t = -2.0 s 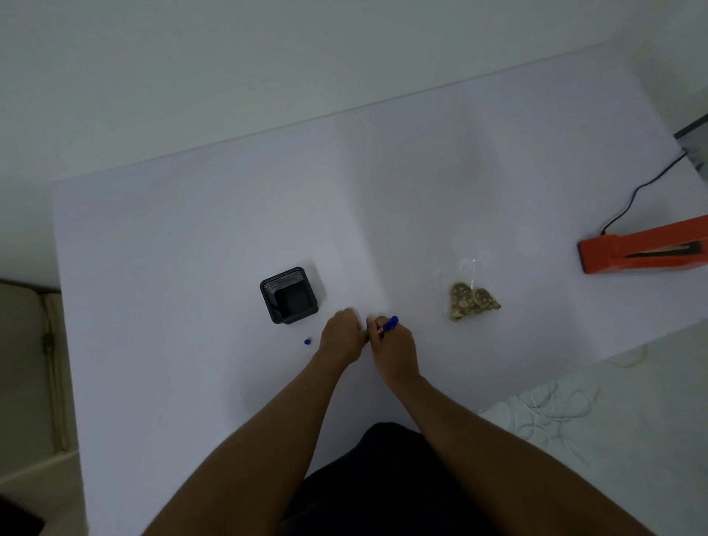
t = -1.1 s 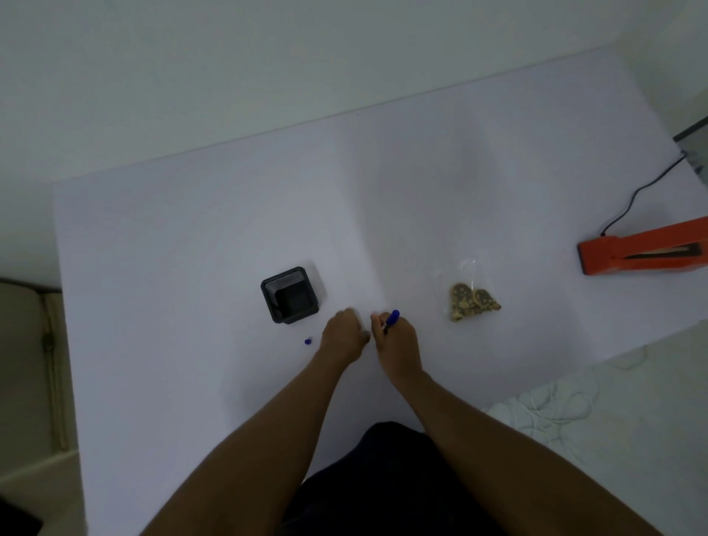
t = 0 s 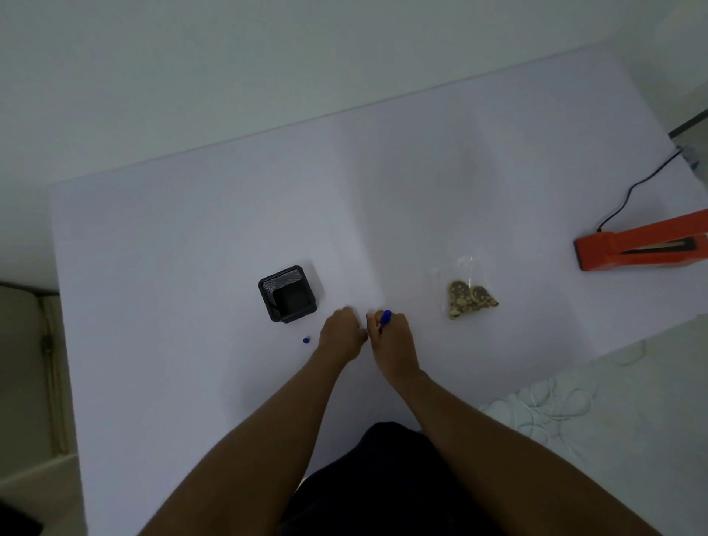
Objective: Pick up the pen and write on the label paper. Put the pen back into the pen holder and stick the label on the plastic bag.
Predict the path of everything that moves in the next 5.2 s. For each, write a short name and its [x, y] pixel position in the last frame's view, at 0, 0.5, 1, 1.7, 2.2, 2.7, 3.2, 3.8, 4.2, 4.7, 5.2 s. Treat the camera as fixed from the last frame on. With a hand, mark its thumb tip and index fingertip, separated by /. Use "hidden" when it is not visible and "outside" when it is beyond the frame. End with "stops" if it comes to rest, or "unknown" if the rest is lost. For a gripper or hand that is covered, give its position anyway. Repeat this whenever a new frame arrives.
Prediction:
blue marker pen: [384, 320] [396, 323] [382, 330] [380, 298] [373, 265] [311, 243] [270, 292] [258, 250] [248, 219] [237, 222] [237, 222]
small blue pen cap: [306, 340] [306, 340] [307, 332] [309, 310] [308, 284] [253, 252] [245, 289] [233, 262] [226, 245] [216, 224] [216, 224]
black mesh pen holder: [288, 295] [288, 295] [288, 295] [288, 295] [288, 295] [288, 295] [288, 295] [255, 240] [241, 213] stops
left hand: [366, 328]/[356, 328] [352, 329]/[346, 325] [301, 343]/[303, 338] [287, 318]/[305, 306] [290, 284]/[306, 283] [227, 246]/[251, 256] [230, 282]/[235, 294] [236, 243]/[226, 230] [231, 213]/[213, 196] [360, 300]/[357, 298] [402, 333]/[382, 326]
right hand: [372, 315]/[374, 333] [377, 316]/[380, 336] [350, 324]/[352, 330] [363, 262]/[334, 300] [361, 228]/[330, 268] [287, 203]/[258, 237] [308, 271]/[311, 283] [278, 235]/[279, 241] [265, 212]/[262, 211] [369, 274]/[362, 271] [419, 330]/[405, 323]

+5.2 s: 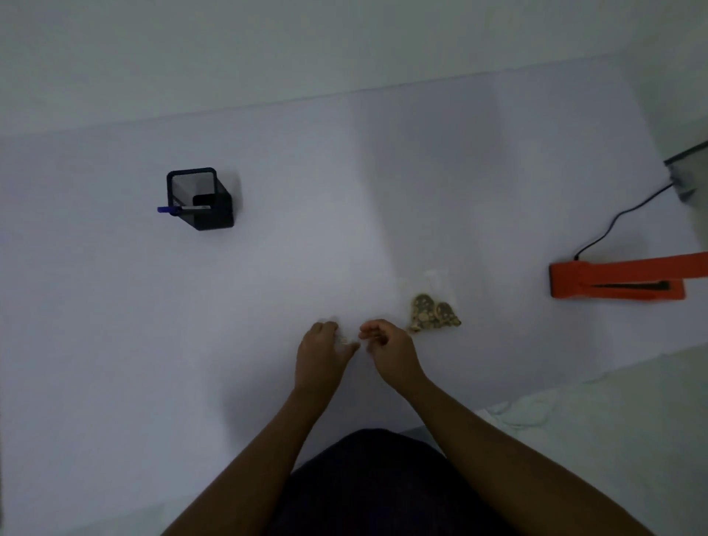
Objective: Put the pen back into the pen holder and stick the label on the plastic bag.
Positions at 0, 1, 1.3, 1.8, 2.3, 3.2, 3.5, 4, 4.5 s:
small white label: [350, 341] [341, 328] [346, 337] [390, 313] [424, 295] [419, 288] stops
white label backing strip: [350, 341] [337, 323] [340, 329] [335, 337] stops
left hand: [356, 344]/[338, 334] [334, 343]/[333, 336] [340, 346]/[346, 341] [418, 310]/[406, 320] [427, 295]/[428, 303] [416, 287]/[417, 296] [416, 285]/[417, 294] [415, 285]/[406, 295] [410, 287]/[402, 296]
right hand: [376, 342]/[363, 333] [353, 324]/[349, 338] [347, 336]/[350, 348] [414, 312]/[409, 317] [437, 293]/[436, 294] [428, 284]/[430, 286] [426, 282]/[429, 284] [425, 283]/[434, 283] [430, 274]/[443, 278]

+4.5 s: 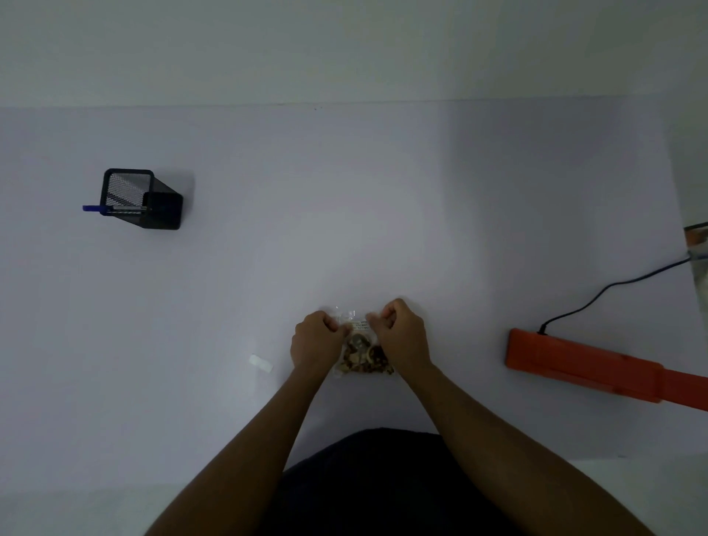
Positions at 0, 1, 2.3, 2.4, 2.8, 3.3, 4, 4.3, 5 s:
small white label: [358, 325] [360, 325] [364, 323] [362, 316] [347, 235] [341, 214] stops
clear plastic bag of dried slices: [363, 345] [363, 345] [367, 347] [365, 340] [349, 256] [345, 236] stops
orange heat sealer: [586, 365] [586, 365] [586, 365] [586, 365] [586, 365] [586, 365] [586, 365] [589, 364] [550, 261]
left hand: [347, 325]/[335, 333] [349, 318]/[335, 335] [341, 361]/[331, 352] [341, 356]/[333, 347] [331, 275]/[318, 266] [329, 253]/[308, 245] [470, 350]/[438, 323] [556, 363]/[509, 342] [566, 254]/[518, 263]
right hand: [370, 316]/[383, 322] [367, 317]/[376, 316] [394, 349]/[396, 345] [389, 344]/[392, 334] [373, 265]/[375, 254] [365, 241]/[375, 229] [488, 364]/[483, 360] [584, 418]/[586, 412] [607, 313]/[621, 284]

